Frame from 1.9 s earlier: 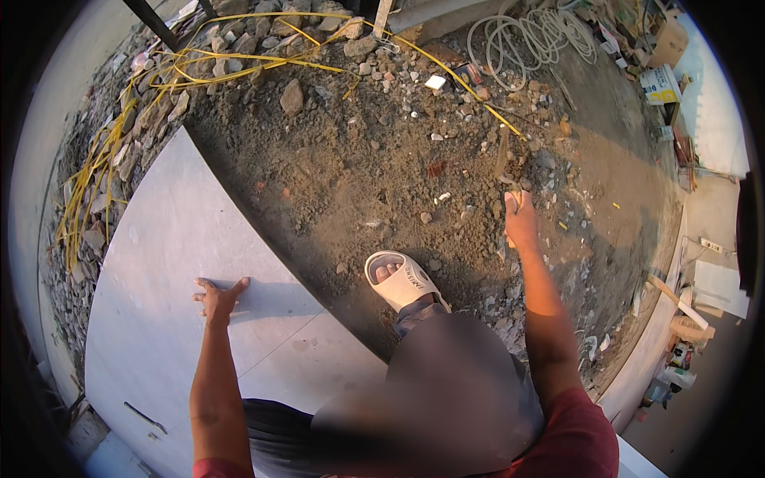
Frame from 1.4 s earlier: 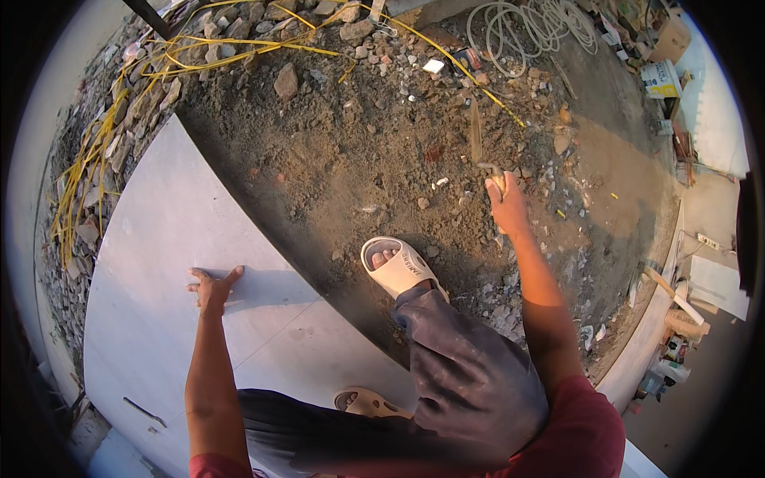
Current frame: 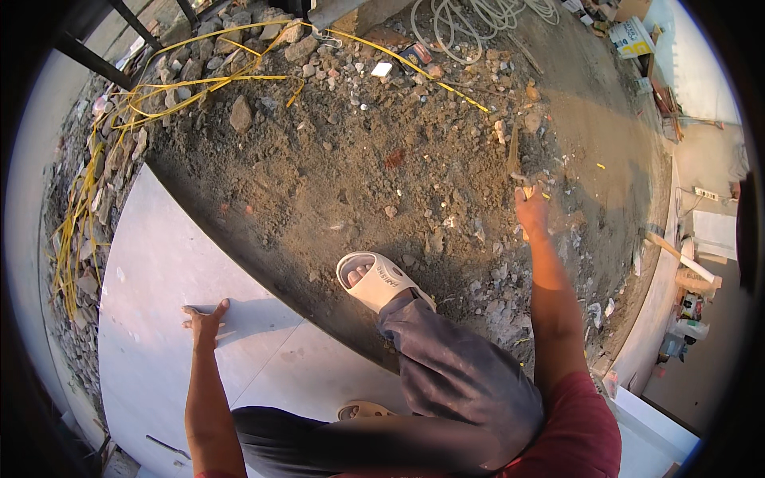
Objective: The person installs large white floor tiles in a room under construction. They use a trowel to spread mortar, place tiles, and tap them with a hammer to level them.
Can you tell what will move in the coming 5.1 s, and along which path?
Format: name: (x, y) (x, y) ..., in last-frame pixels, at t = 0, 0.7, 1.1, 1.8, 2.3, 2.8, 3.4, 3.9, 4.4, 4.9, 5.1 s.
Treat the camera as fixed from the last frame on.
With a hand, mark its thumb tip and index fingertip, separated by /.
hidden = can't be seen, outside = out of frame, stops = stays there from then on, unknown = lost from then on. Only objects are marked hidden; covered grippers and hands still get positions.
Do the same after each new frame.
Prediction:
steel trowel with wooden handle: (518, 174) (448, 137) (349, 165) (369, 158) (281, 170) (321, 130) (355, 111) (385, 117) (479, 113) (478, 97) (497, 83)
right hand: (514, 190)/(530, 184) (460, 156)/(462, 164) (376, 174)/(381, 160) (390, 177)/(395, 164) (310, 171)/(314, 150) (348, 143)/(362, 124) (384, 134)/(397, 113) (416, 135)/(428, 117) (491, 136)/(505, 141) (481, 92)/(474, 104) (504, 75)/(495, 84)

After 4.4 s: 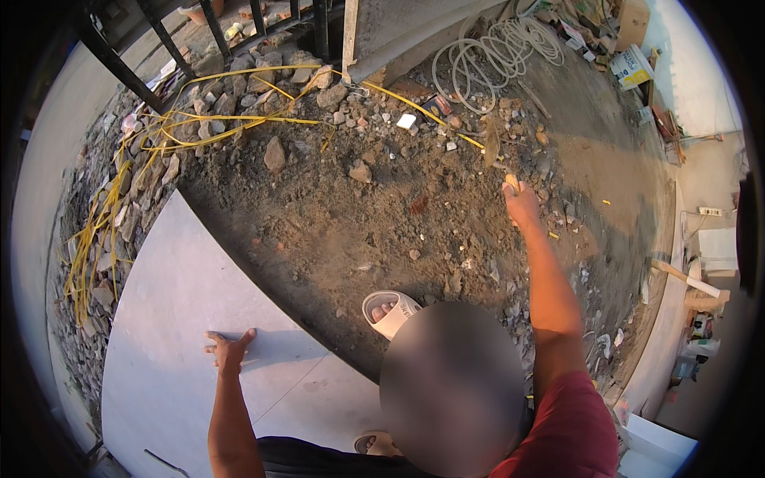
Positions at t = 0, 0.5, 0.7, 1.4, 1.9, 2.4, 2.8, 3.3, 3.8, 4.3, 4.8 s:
steel trowel with wooden handle: (497, 163) (497, 148) (514, 133) (453, 171) (279, 216) (228, 196) (332, 337) (302, 299) (466, 422) (501, 451) (519, 431)
left hand: (254, 332)/(208, 334) (254, 334)/(206, 334) (257, 334)/(210, 336) (265, 332)/(214, 336) (260, 333)/(210, 337) (266, 335)/(215, 341) (276, 382)/(249, 376) outside (610, 419)/(585, 449) (631, 391)/(618, 403) (633, 405)/(631, 400)
right hand: (509, 184)/(521, 188) (499, 143)/(493, 154) (520, 125)/(512, 134) (459, 190)/(467, 181) (293, 218)/(299, 218) (213, 196)/(228, 204) (343, 343)/(357, 339) (315, 307)/(329, 307) (466, 416)/(478, 412) (523, 447)/(527, 433) (523, 438)/(511, 433)

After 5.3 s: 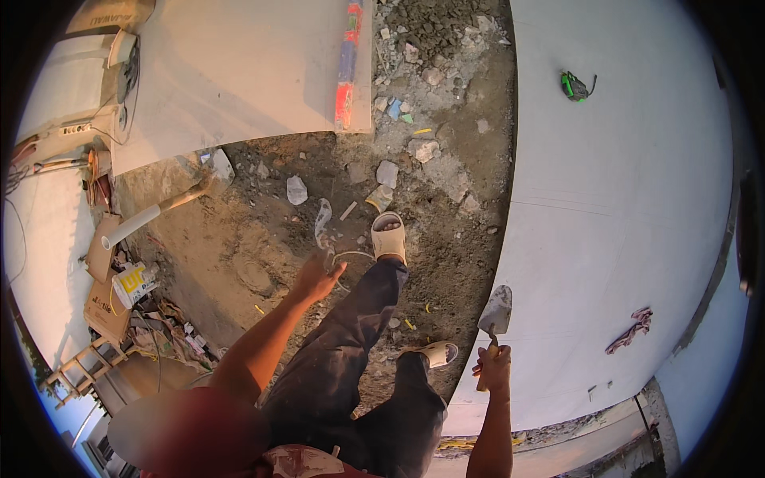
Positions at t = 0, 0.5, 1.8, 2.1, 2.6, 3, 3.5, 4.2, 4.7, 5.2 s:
steel trowel with wooden handle: (493, 331) (507, 153) (515, 96) (504, 98) (521, 197) (516, 113) (501, 98) (496, 133) (504, 174) (498, 169)
left hand: (342, 266)/(323, 248) (289, 70)/(264, 82) (293, 68)/(263, 84) (288, 69)/(259, 87) (295, 69)/(264, 84) (293, 63)/(263, 81) stops
right hand: (486, 346)/(489, 351) (492, 161)/(500, 167) (497, 106)/(508, 111) (493, 107)/(508, 108) (506, 206)/(519, 208) (498, 116)/(504, 125) (486, 106)/(492, 116) (477, 146)/(486, 153) (489, 184)/(496, 189) (480, 177)/(483, 186)

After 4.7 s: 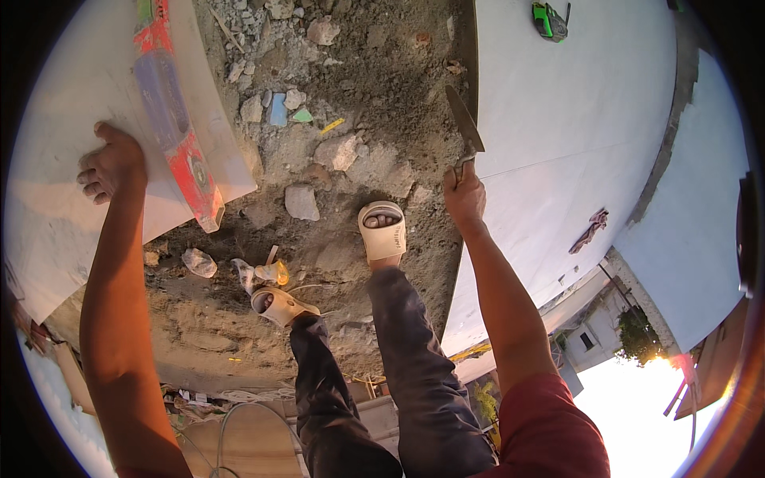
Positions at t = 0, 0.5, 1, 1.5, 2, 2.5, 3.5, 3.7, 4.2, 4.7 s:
steel trowel with wooden handle: (467, 151) (460, 148) (468, 147) (460, 168) (414, 189) (421, 143) outside hidden outside outside
right hand: (449, 169)/(459, 172) (437, 164)/(442, 173) (436, 162)/(439, 171) (432, 177)/(431, 188) (393, 198)/(393, 213) (398, 169)/(409, 177) outside unknown

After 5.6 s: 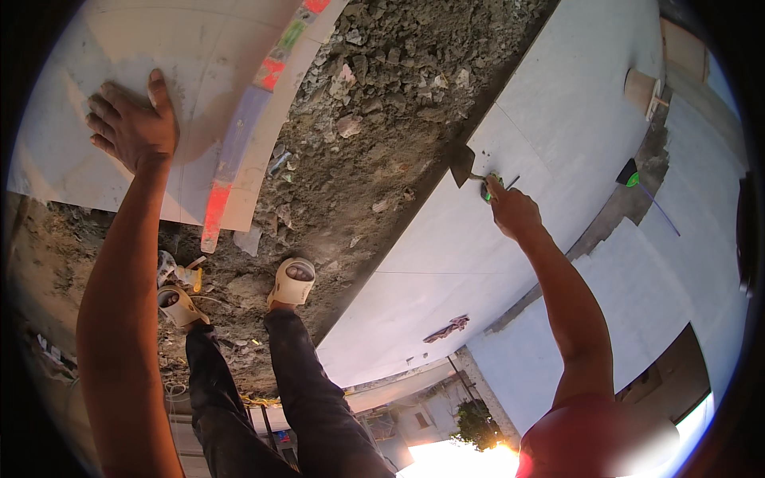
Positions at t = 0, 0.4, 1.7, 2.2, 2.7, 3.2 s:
steel trowel with wooden handle: (475, 176) (461, 208) (363, 327) (379, 295) (331, 358) (414, 326)
right hand: (494, 203)/(492, 179) (480, 233)/(481, 206) (386, 339)/(382, 316) (389, 320)/(390, 298) (333, 383)/(341, 372) (416, 347)/(414, 348)

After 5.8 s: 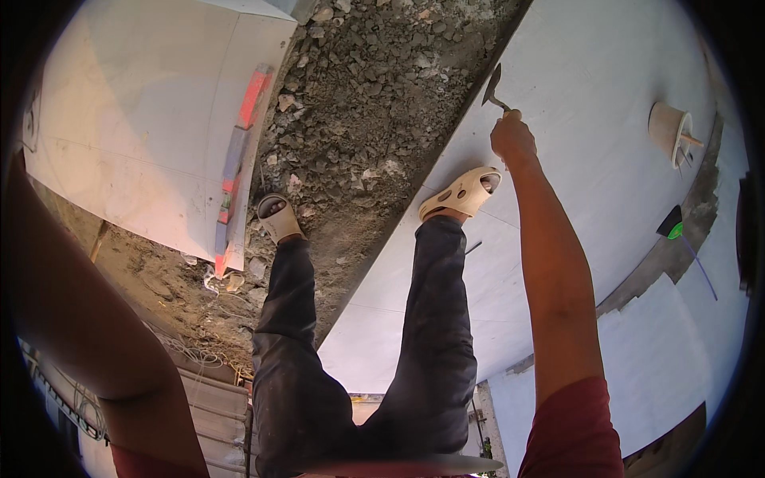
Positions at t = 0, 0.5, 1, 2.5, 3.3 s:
steel trowel with wooden handle: (495, 99) (482, 118) (441, 206) (676, 160) (714, 121)
right hand: (497, 131)/(510, 131) (486, 150)/(500, 146) (432, 217)/(441, 214) (680, 192)/(674, 204) (713, 127)/(709, 133)

